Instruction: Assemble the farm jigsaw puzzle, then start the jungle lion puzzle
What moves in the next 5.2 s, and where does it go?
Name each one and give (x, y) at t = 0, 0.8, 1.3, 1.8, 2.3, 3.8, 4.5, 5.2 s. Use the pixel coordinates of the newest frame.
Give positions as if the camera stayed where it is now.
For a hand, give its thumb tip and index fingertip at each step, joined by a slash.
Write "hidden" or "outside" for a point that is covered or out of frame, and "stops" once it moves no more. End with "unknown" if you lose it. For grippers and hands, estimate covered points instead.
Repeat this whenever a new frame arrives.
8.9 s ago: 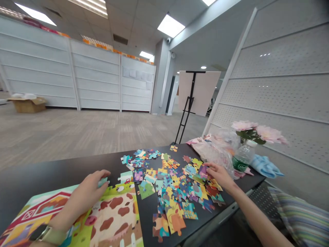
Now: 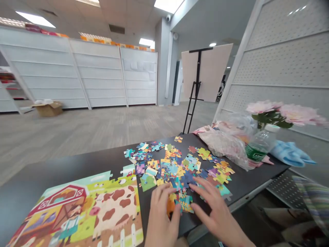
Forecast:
orange and yellow puzzle piece: (170, 204) (160, 203) (167, 202) (173, 201) (179, 200) hidden hidden hidden
left hand: (174, 201)/(176, 191) (160, 196)/(157, 190) (176, 208)/(177, 187) (179, 208)/(183, 190) (156, 202)/(152, 187) (155, 192)/(161, 177) (136, 175)/(141, 164) (136, 174)/(140, 165)
right hand: (195, 198)/(191, 184) (201, 177)/(194, 171) (188, 183)/(187, 177) (190, 182)/(187, 174) (182, 205)/(180, 192) (156, 165)/(151, 160) (158, 167)/(154, 167) (164, 151)/(160, 151)

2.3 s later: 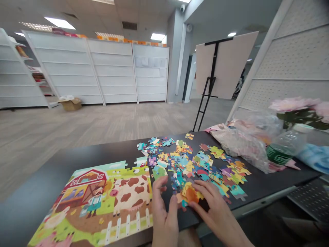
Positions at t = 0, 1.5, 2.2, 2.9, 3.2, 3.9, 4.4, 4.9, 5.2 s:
purple puzzle piece with eyes: (152, 161) (152, 161) (152, 161) (152, 161) (152, 161) (157, 164) (158, 165) (164, 172) (164, 172)
left hand: (168, 192)/(165, 178) (167, 183)/(172, 171) (148, 166)/(153, 157) (148, 166)/(152, 158) (150, 168)/(155, 163) (153, 176)/(156, 170) (153, 177)/(155, 170) (152, 173)/(157, 173) (152, 174)/(155, 177)
right hand: (192, 198)/(191, 186) (167, 159)/(162, 154) (168, 161)/(165, 161) (175, 147)/(171, 146) (176, 145)/(172, 144) (163, 161)/(161, 157) (169, 157)/(165, 159) (168, 163)/(163, 160) (175, 153)/(169, 156)

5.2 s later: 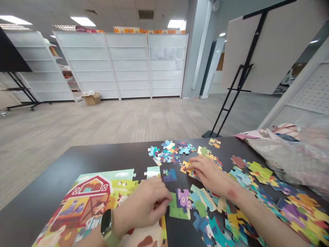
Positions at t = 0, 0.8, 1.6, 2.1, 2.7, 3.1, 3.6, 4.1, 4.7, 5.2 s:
reddish brown puzzle piece: (239, 162) (239, 162) (239, 162) (239, 162) (239, 162) (239, 162) (239, 162) (239, 162) (239, 160) (224, 158)
dark blue puzzle piece: hidden hidden (209, 171) (204, 176) (203, 169) (195, 171) (196, 173) (194, 174) (195, 170) (195, 170)
left hand: (165, 200)/(170, 206) (168, 204)/(173, 214) (172, 213)/(176, 219) (180, 239)/(185, 238) (174, 229)/(184, 237) (173, 221)/(184, 230) (172, 217)/(189, 210) (173, 214)/(184, 208) (175, 214)/(183, 210) (174, 217)/(190, 215)
right hand: (197, 168)/(188, 171) (207, 169)/(207, 165) (205, 172)/(201, 172) (204, 170)/(199, 164) (208, 163)/(200, 161) (203, 171)/(194, 169) (200, 177)/(192, 172) (199, 177)/(188, 174) (237, 166)/(232, 160) (227, 161)/(218, 154)

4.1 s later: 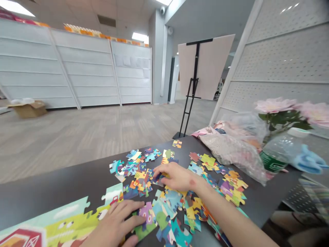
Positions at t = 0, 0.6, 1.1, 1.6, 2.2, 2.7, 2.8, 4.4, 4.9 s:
reddish brown puzzle piece: (194, 156) (195, 155) (182, 156) (167, 176) (189, 155) stops
left hand: (135, 232)/(148, 219) (137, 232)/(147, 222) (135, 236)/(151, 225) (135, 236)/(149, 224) (135, 232)/(148, 224) (137, 233)/(147, 225) (136, 234)/(147, 226) (138, 234)/(147, 221) (136, 235)/(147, 221)
right hand: (163, 181)/(153, 180) (194, 160)/(191, 156) (184, 159)/(178, 153) (171, 169)/(166, 167) (210, 174)/(204, 163) (197, 171)/(190, 155) (207, 163)/(200, 151) (197, 180)/(193, 171) (221, 220)/(215, 185)

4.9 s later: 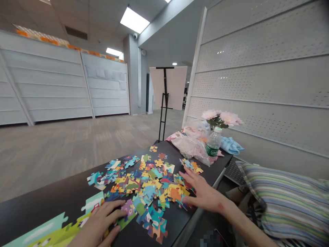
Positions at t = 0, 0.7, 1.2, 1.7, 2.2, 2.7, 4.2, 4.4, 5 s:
bunch of colorful puzzle pieces: hidden (177, 182) (180, 173) (180, 174) (174, 184) (178, 182) hidden hidden hidden
left hand: (119, 224)/(127, 212) (149, 207)/(155, 188) (149, 189)/(155, 184) (151, 184)/(157, 177) (146, 191)/(153, 185) (148, 187)/(146, 189) (165, 200)/(169, 183) (176, 200)/(179, 184) (163, 207)/(165, 188)
right hand: (182, 194)/(179, 173) (173, 198)/(168, 181) (186, 170)/(179, 170) (184, 175)/(177, 174) (174, 199)/(165, 183) (173, 184)/(170, 181) (182, 217)/(176, 195) (189, 211)/(177, 198) (180, 184)/(175, 174)

